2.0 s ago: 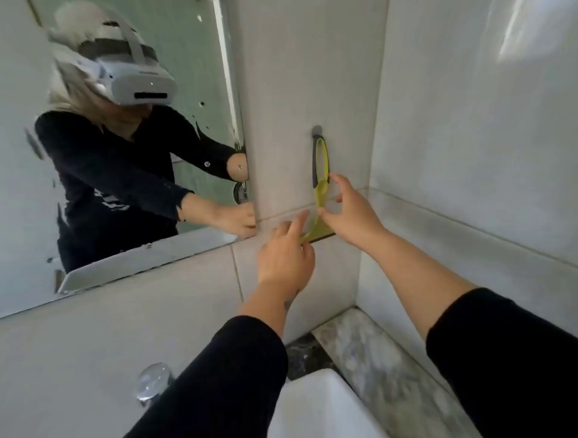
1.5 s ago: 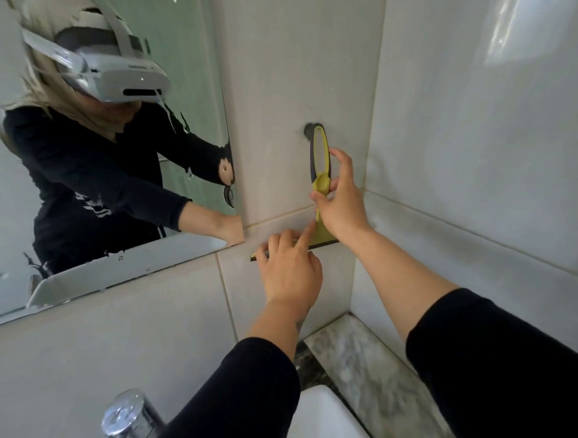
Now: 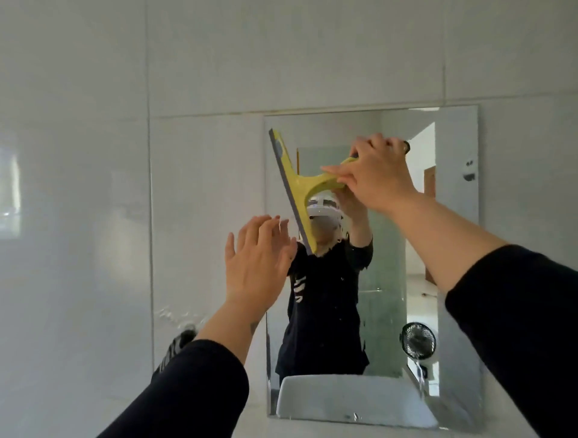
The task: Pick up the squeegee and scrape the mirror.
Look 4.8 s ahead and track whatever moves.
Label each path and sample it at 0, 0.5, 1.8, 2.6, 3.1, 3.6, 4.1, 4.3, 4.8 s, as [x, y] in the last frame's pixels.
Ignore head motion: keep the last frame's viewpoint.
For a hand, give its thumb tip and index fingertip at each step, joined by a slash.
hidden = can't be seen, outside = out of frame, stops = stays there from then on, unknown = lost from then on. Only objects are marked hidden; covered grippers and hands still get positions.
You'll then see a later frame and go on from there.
yellow squeegee: [318, 183] [291, 133] [443, 141] [425, 184] [321, 194] [342, 199] [423, 202] [453, 206] [453, 239]
left hand: [287, 241]/[277, 221] [317, 255]/[284, 221] [382, 271]/[361, 222] [369, 271]/[346, 225] [328, 280]/[290, 241] [330, 284]/[286, 254] [390, 292]/[352, 246] [393, 297]/[359, 250] [384, 301]/[358, 253]
right hand: [336, 170]/[321, 162] [307, 133]/[289, 116] [465, 150]/[448, 132] [415, 194]/[431, 176] [317, 211]/[323, 186] [365, 208]/[341, 186] [446, 215]/[423, 193] [473, 221]/[455, 197] [442, 259]/[449, 235]

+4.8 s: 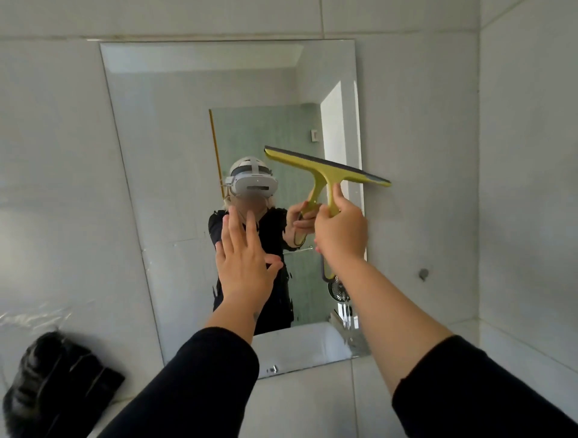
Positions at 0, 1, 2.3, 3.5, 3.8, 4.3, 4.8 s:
yellow squeegee: [333, 183] [199, 202] [330, 210] [211, 266] [210, 278] [280, 269] [327, 270]
left hand: [278, 256]/[246, 210] [211, 281]/[157, 251] [248, 255]/[216, 207] [194, 218]/[179, 178] [195, 218]/[179, 180] [230, 261]/[219, 226] [238, 270]/[227, 234]
right hand: [325, 205]/[332, 180] [208, 226]/[200, 194] [341, 231]/[332, 202] [211, 292]/[212, 256] [238, 307]/[211, 274] [305, 288]/[280, 258] [344, 291]/[330, 261]

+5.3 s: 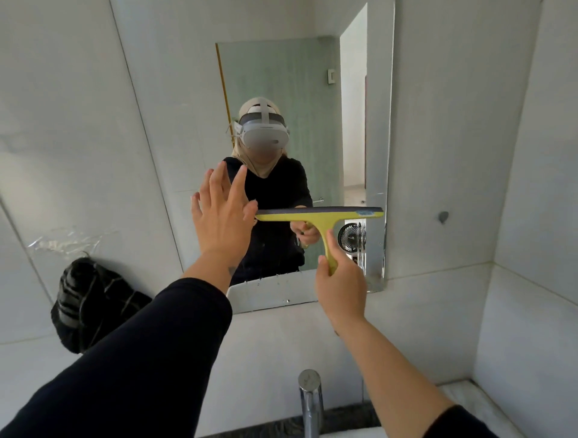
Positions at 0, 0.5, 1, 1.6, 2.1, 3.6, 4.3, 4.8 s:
yellow squeegee: [326, 229] [225, 249] [268, 250] [345, 249] [340, 278] [277, 298] [354, 298] [371, 314]
left hand: [251, 200]/[240, 167] [206, 206]/[194, 171] [208, 209]/[194, 171] [217, 212]/[193, 170] [215, 215]/[194, 172] [241, 269]/[221, 228] [307, 276]/[297, 237] [311, 278]/[299, 238]
right hand: [324, 254]/[329, 224] [241, 273]/[235, 240] [306, 282]/[279, 248] [355, 273]/[349, 243] [339, 300]/[345, 274] [315, 325]/[286, 294] [367, 316]/[355, 289] [381, 334]/[371, 307]

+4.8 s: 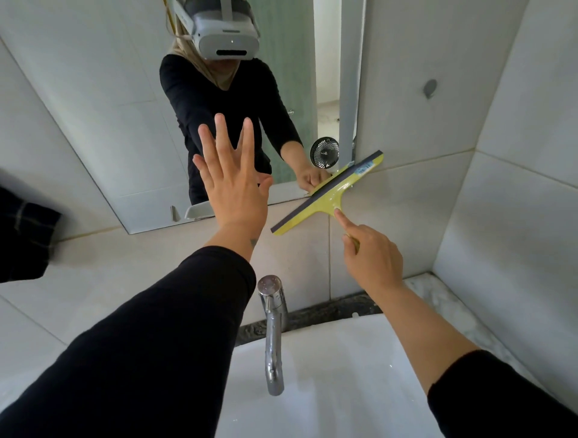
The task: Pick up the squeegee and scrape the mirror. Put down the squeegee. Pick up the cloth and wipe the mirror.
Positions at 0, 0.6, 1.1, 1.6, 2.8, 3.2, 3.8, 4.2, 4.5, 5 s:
yellow squeegee: [335, 210] [397, 252] [417, 241] [428, 220] [420, 173] [425, 159] [425, 159] hidden hidden hidden
black checked cloth: [20, 237] [20, 237] [20, 237] [20, 237] [20, 237] [20, 237] [20, 237] outside outside outside
left hand: [266, 176]/[244, 121] [382, 202]/[377, 165] [368, 197]/[356, 178] [369, 197]/[361, 187] [376, 227]/[372, 192] [266, 215]/[264, 184] outside outside outside unknown
right hand: [347, 233]/[337, 205] [406, 262]/[394, 239] [441, 218]/[460, 190] [456, 170]/[508, 133] [414, 142]/[439, 90] [304, 163]/[300, 137] outside outside outside unknown

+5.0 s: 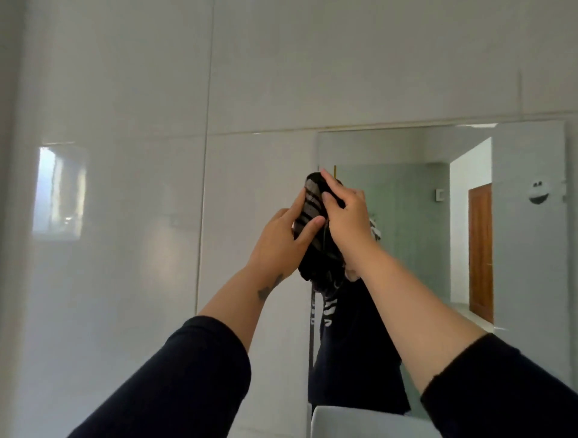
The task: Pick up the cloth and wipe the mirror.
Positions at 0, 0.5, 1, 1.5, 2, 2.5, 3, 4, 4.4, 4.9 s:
black checked cloth: [320, 230] [339, 175] [387, 164] [498, 160] [546, 199] [414, 193] [365, 239] [560, 272] [492, 281] [363, 276]
left hand: [321, 214]/[309, 181] [311, 219]/[301, 195] [339, 240]/[328, 214] [377, 249]/[352, 218] [383, 257]/[348, 220] [349, 247]/[339, 223] [323, 283]/[313, 257] [402, 304]/[391, 263] [379, 303]/[375, 268] [313, 316]/[297, 280]
right hand: [326, 189]/[322, 165] [308, 145]/[321, 120] [359, 137]/[368, 109] [468, 127]/[481, 99] [535, 158]/[565, 139] [384, 167]/[393, 141] [331, 229]/[327, 206] [534, 240]/[557, 218] [465, 252]/[480, 229] [334, 262]/[334, 235]

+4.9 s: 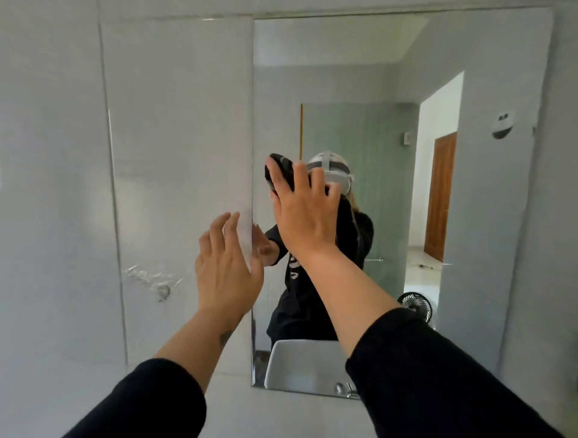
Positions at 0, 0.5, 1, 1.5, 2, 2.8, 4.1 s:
black checked cloth: [312, 208] [340, 258] [493, 269] [465, 319] [305, 280] [420, 359] [262, 400]
left hand: [253, 254]/[234, 214] [281, 291]/[269, 246] [353, 313]/[347, 264] [351, 309]/[346, 265] [265, 324]/[241, 283] [281, 360]/[251, 317] [201, 382]/[209, 356]
right hand: [278, 192]/[278, 158] [306, 243]/[302, 213] [464, 239]/[482, 210] [444, 290]/[467, 267] [280, 266]/[278, 236] [388, 331]/[396, 304] [227, 396]/[218, 365]

